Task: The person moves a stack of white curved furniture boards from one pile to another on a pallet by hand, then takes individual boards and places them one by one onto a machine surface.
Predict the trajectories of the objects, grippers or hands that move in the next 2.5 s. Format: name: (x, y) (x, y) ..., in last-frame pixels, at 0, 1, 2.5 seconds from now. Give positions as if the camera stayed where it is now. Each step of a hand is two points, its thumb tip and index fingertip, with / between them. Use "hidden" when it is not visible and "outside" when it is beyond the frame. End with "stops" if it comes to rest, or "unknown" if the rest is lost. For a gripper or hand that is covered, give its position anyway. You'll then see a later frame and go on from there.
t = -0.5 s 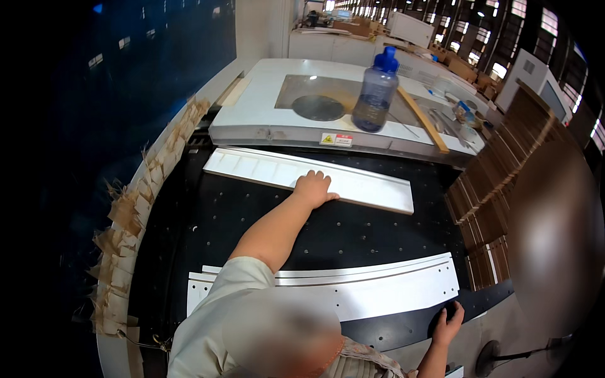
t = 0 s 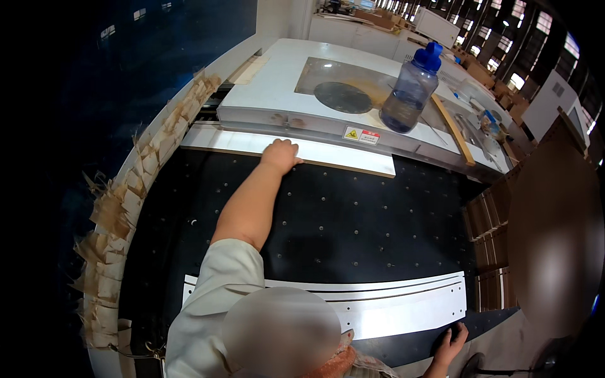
long white furniture board: (286, 149) (293, 148) (296, 172)
left hand: (304, 163)/(295, 153) (295, 160)/(288, 152) (343, 328)/(352, 280)
right hand: (452, 333)/(459, 325) (446, 331)/(455, 325) (429, 333)/(443, 319)

